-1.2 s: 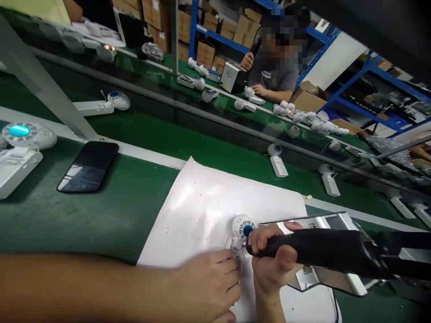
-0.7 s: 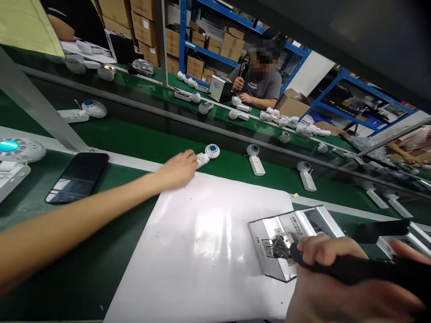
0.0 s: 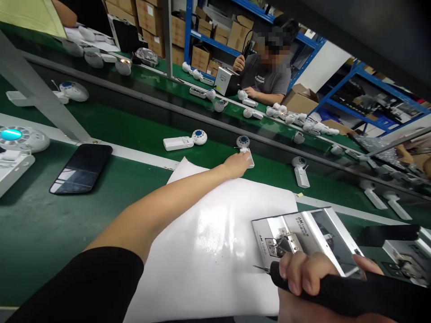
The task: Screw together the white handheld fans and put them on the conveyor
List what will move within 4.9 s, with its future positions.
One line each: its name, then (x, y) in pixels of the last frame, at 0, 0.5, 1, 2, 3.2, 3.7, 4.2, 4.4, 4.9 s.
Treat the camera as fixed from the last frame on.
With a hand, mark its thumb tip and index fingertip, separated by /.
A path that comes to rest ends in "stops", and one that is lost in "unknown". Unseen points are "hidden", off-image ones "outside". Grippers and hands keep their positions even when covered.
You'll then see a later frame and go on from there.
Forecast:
black electric screwdriver: (338, 271) (317, 266) (291, 222) (324, 259) (350, 270) (337, 272) (340, 287) (319, 255) (281, 217)
white handheld fan: (245, 151) (237, 230) (232, 229) (230, 231) (191, 139) (153, 126) (71, 96) stops
white handheld fan: (300, 171) (300, 171) (300, 171) (300, 171) (300, 171) (300, 171) (228, 177) (228, 222) (223, 226)
left hand: (250, 173)/(252, 165) (225, 286)/(224, 278) (225, 293)/(225, 290) (232, 296)/(226, 288) (183, 153)/(187, 151) (200, 146)/(202, 142) (235, 211)/(233, 211) (224, 283)/(224, 274) (228, 295)/(224, 287)

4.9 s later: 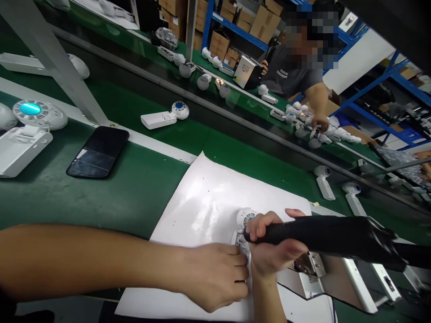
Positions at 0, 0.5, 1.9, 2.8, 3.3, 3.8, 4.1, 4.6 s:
black electric screwdriver: (323, 237) (405, 313) (370, 310) outside outside (345, 266) (319, 241) hidden
white handheld fan: (242, 231) (250, 236) (235, 216) (190, 136) stops
white handheld fan: (324, 182) (324, 182) (324, 182) (294, 161) (274, 189) (244, 230) (239, 231) (239, 224)
left hand: (239, 300)/(234, 291) (239, 302)/(233, 292) (223, 253)/(219, 246) (274, 177)/(276, 169) (259, 208)/(258, 206) (229, 281)/(229, 279) (228, 291)/(229, 288) (225, 282)/(225, 280)
right hand: (318, 259)/(291, 216) outside/(371, 261) outside/(369, 270) outside outside/(413, 287) (408, 321)/(348, 231) (321, 260)/(293, 214) unknown

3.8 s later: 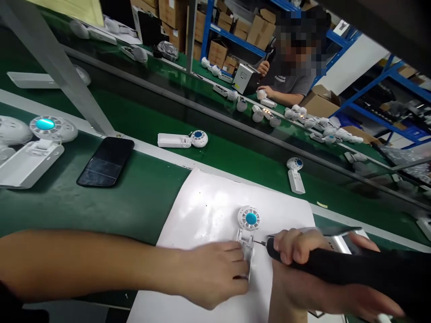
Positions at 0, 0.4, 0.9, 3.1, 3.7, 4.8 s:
black electric screwdriver: (347, 267) (320, 243) hidden (410, 316) (369, 301) (358, 293)
white handheld fan: (247, 233) (241, 234) (243, 227) hidden (36, 77) (36, 77)
white handheld fan: (296, 175) (296, 175) (296, 175) (296, 175) (248, 191) (252, 237)
left hand: (235, 286)/(234, 284) (234, 297)/(235, 293) (230, 287)/(230, 285) (208, 137)/(208, 134) (240, 231)/(241, 232) (250, 287)/(234, 268)
right hand: (409, 321)/(348, 232) (322, 262)/(294, 217) unknown

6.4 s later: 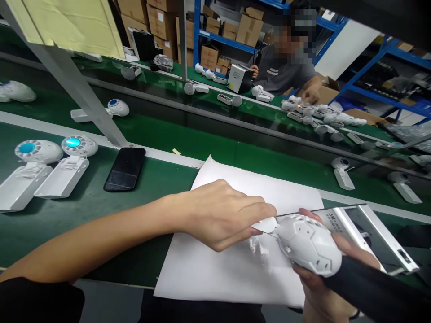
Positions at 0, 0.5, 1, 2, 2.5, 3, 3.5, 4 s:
black electric screwdriver: (374, 291) (373, 290) outside (306, 220) (308, 211) (381, 254) (327, 224) (323, 220)
white handheld fan: (296, 239) (304, 239) (250, 198) (254, 226) stops
left hand: (258, 232)/(269, 219) (261, 220)/(279, 212) (242, 208)/(247, 196) (240, 283)/(243, 276) (232, 297)/(244, 278) (238, 284)/(246, 275) stops
right hand: (293, 258)/(318, 232) (289, 253)/(327, 234) outside/(425, 264) (322, 236)/(300, 198) (280, 216)/(278, 201) outside/(414, 240) (348, 243)/(316, 204) (330, 233)/(308, 202)

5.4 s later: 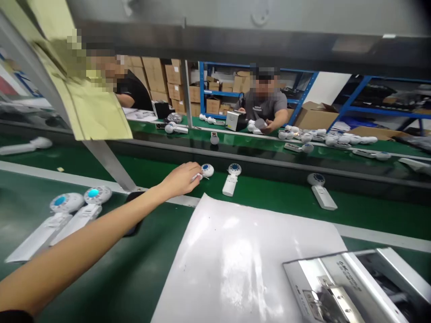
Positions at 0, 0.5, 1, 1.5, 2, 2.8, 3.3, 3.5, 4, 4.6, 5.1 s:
black electric screwdriver: hidden outside (295, 280) (282, 263) outside (314, 273) (342, 319) outside outside (322, 318) (287, 261)
white handheld fan: (202, 173) (123, 162) stops
white handheld fan: (232, 179) (226, 187) (240, 274) (241, 269) (243, 276) (243, 274) (200, 206) (196, 180) (136, 174) stops
white handheld fan: (321, 191) (321, 191) (321, 191) (321, 191) (321, 191) (321, 191) (321, 191) (321, 191) (225, 175) (259, 260) (256, 275)
left hand: (201, 181)/(204, 177) (241, 198)/(238, 199) outside outside outside outside (212, 236)/(212, 232) (196, 190)/(198, 189) (227, 188)/(227, 183) outside outside

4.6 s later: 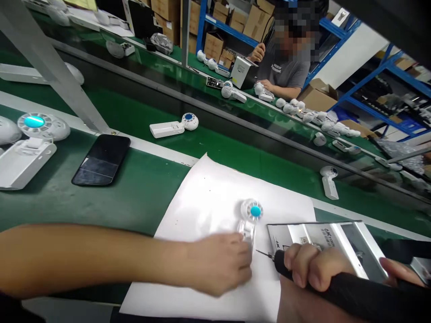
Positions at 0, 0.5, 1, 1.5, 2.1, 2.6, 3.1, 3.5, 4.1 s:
black electric screwdriver: (354, 292) (317, 237) (402, 310) (347, 273) (341, 253) (416, 295) (359, 280) (411, 313) hidden
white handheld fan: (249, 223) (244, 233) (247, 235) (246, 236) (247, 235) (233, 164) (219, 145) (213, 138) (189, 133)
white handheld fan: (329, 182) (329, 182) (329, 182) (329, 182) (329, 182) (329, 182) (329, 182) (329, 182) (265, 148)
left hand: (243, 274)/(239, 269) (243, 307)/(237, 299) (244, 307)/(236, 299) (245, 308)/(237, 298) (245, 310)/(239, 291) (215, 180)/(215, 177) (201, 152)/(201, 152) (208, 144)/(208, 136) (254, 173)/(255, 165)
right hand: outside/(377, 262) (289, 248)/(283, 218) outside/(402, 263) outside/(349, 244) (306, 246)/(298, 226) outside outside/(357, 251) outside/(410, 281) unknown

